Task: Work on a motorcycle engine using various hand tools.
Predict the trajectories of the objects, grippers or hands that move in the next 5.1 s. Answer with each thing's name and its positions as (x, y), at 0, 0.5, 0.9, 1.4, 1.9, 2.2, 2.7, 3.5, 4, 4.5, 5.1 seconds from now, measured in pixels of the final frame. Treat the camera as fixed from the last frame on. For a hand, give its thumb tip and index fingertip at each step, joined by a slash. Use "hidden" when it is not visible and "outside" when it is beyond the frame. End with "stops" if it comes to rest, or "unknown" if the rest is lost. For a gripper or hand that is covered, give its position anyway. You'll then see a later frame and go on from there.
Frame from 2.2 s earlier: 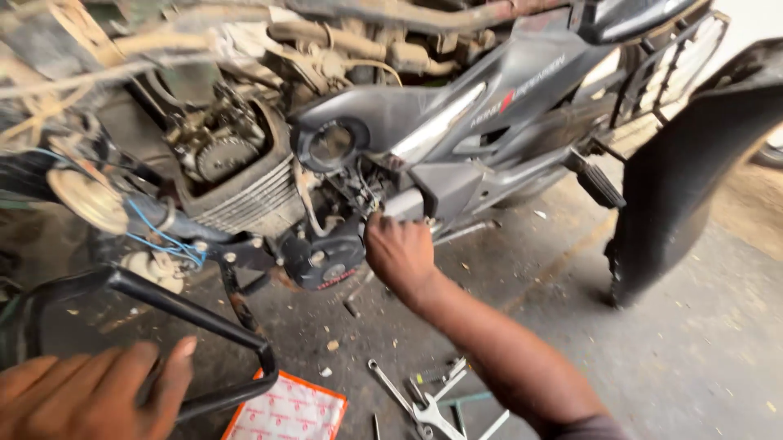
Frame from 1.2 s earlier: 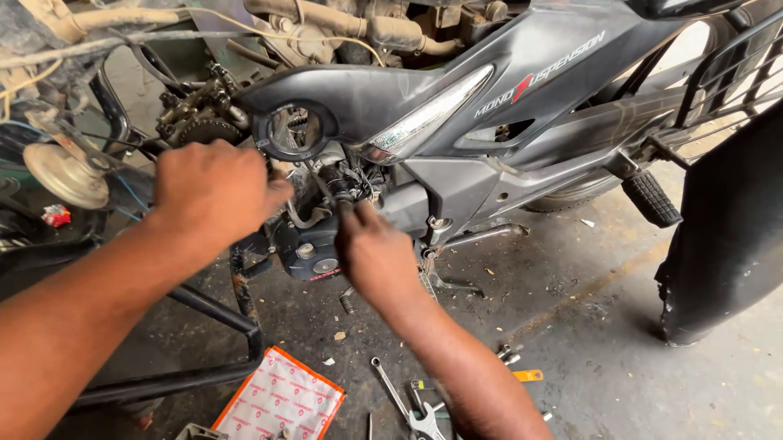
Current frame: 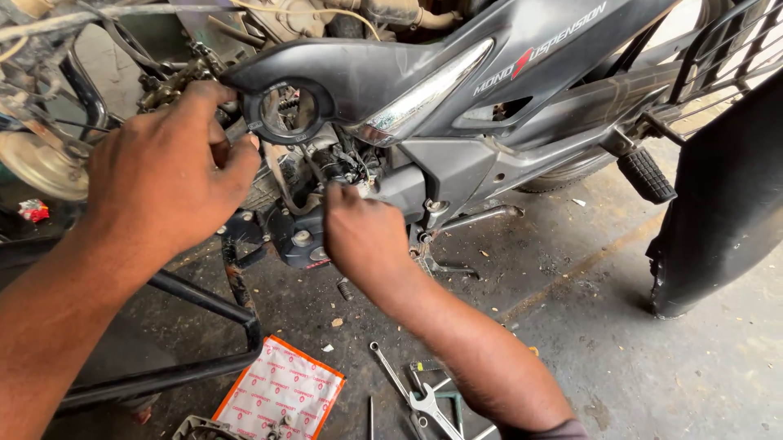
small silver ring spanner: (317, 172) hidden hidden hidden (340, 379) stops
left hand: (247, 147)/(223, 101) (246, 135)/(223, 105) (257, 133)/(231, 103) (106, 313)/(103, 293) (130, 353)/(119, 311) (131, 347)/(117, 310) (124, 339)/(100, 303) (298, 206)/(290, 171) (303, 162)/(304, 114) (298, 143)/(300, 109) (287, 153)/(289, 118)
right hand: (343, 215)/(342, 202) (275, 203)/(282, 206) (338, 197)/(342, 193) (401, 381)/(404, 376) (317, 157)/(311, 140) (314, 153)/(310, 139) (319, 163)/(308, 150) (314, 151)/(304, 140) (313, 159)/(297, 136) (310, 158)/(296, 134) (312, 157)/(306, 129)

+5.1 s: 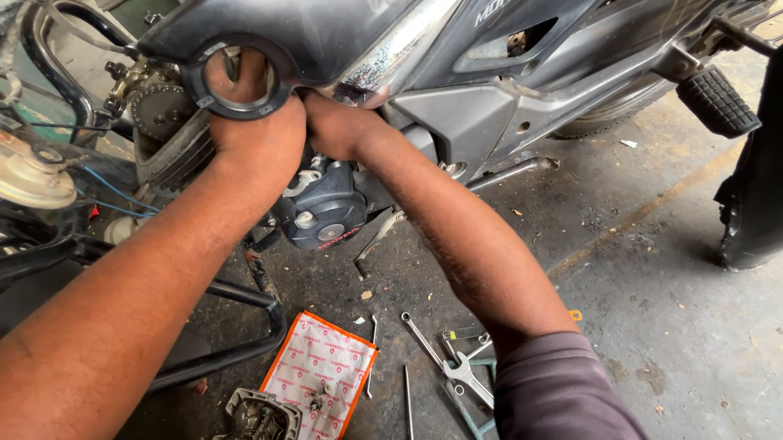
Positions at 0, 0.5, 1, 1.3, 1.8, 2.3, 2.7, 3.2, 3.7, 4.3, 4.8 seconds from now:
left hand: (272, 131)/(267, 92) (281, 126)/(277, 86) (281, 113)/(278, 72) (277, 118)/(274, 83) (279, 120)/(274, 92) (275, 100)/(270, 67) (279, 123)/(277, 92) (281, 125)/(272, 92) (143, 338)/(123, 305) (146, 334)/(130, 302) (122, 334)/(109, 302)

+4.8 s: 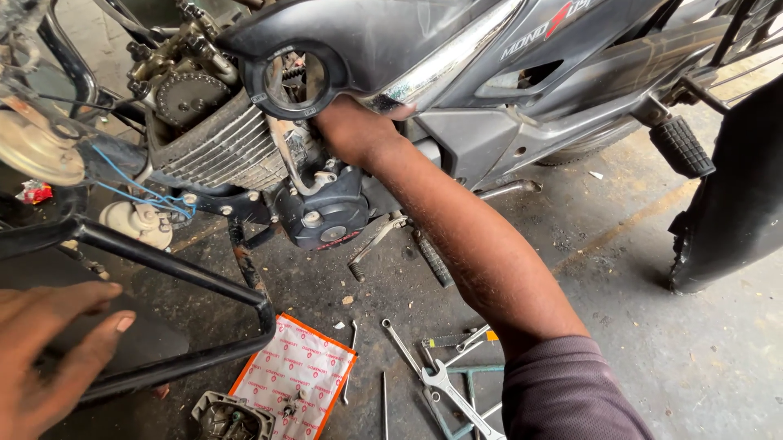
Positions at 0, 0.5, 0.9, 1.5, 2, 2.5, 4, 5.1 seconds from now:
left hand: (125, 325)/(114, 289) (148, 319)/(121, 282) (300, 189)/(294, 146) (307, 206)/(293, 177) (310, 215)/(296, 184) (312, 223)/(295, 187) (315, 228)/(293, 196) (314, 233)/(291, 204)
right hand: (330, 130)/(312, 113) (325, 131)/(314, 116) (324, 137)/(309, 112) (320, 126)/(324, 114) (311, 125)/(308, 116) (312, 126)/(326, 120) (309, 125)/(325, 113) (312, 118)/(321, 103)

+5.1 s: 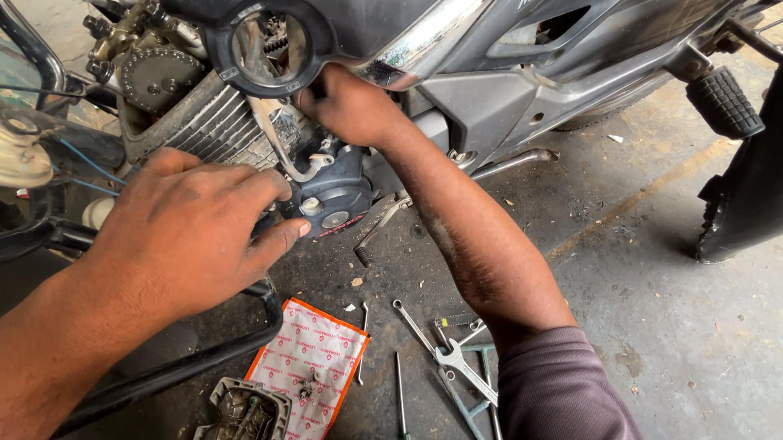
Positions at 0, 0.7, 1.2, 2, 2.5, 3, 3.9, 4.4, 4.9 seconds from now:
left hand: (300, 232)/(272, 199) (304, 232)/(277, 201) (302, 236)/(281, 202) (297, 238)/(274, 210) (299, 238)/(275, 212) (300, 243)/(273, 218) (302, 246)/(277, 219) stops
right hand: (297, 97)/(306, 79) (294, 97)/(303, 79) (306, 99)/(306, 79) (300, 92)/(315, 80) (315, 93)/(321, 78) stops

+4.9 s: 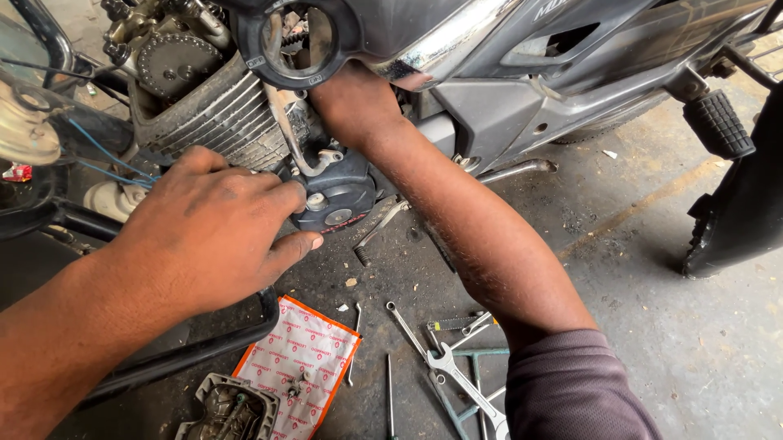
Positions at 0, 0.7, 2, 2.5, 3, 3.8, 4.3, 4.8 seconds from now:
right hand: (327, 97)/(321, 84) (327, 105)/(316, 79) (324, 104)/(317, 76) (330, 105)/(320, 77) (326, 105)/(318, 75) (333, 107)/(328, 86) (318, 114)/(323, 80) (329, 109)/(326, 83)

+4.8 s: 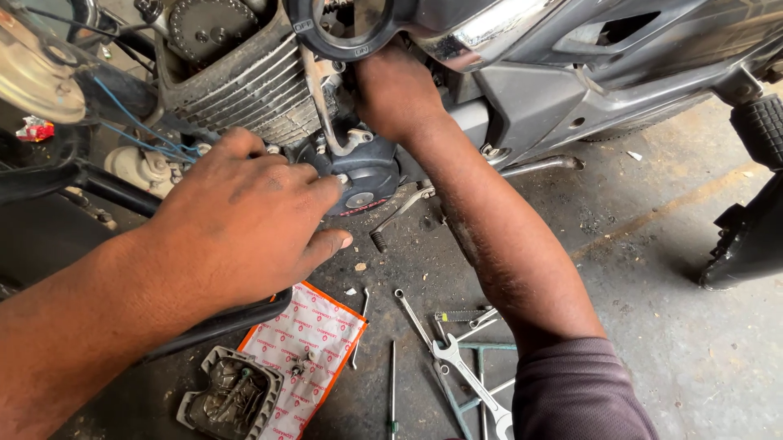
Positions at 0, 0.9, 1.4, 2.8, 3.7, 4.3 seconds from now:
left hand: (339, 246)/(316, 207) (341, 246)/(309, 209) (341, 246)/(309, 211) (342, 248)/(313, 211) (341, 252)/(309, 215) (328, 262)/(304, 223)
right hand: (360, 90)/(359, 62) (362, 82)/(355, 48) (351, 67)/(353, 47) (350, 80)/(339, 36) (370, 99)/(371, 61) (361, 82)/(359, 58)

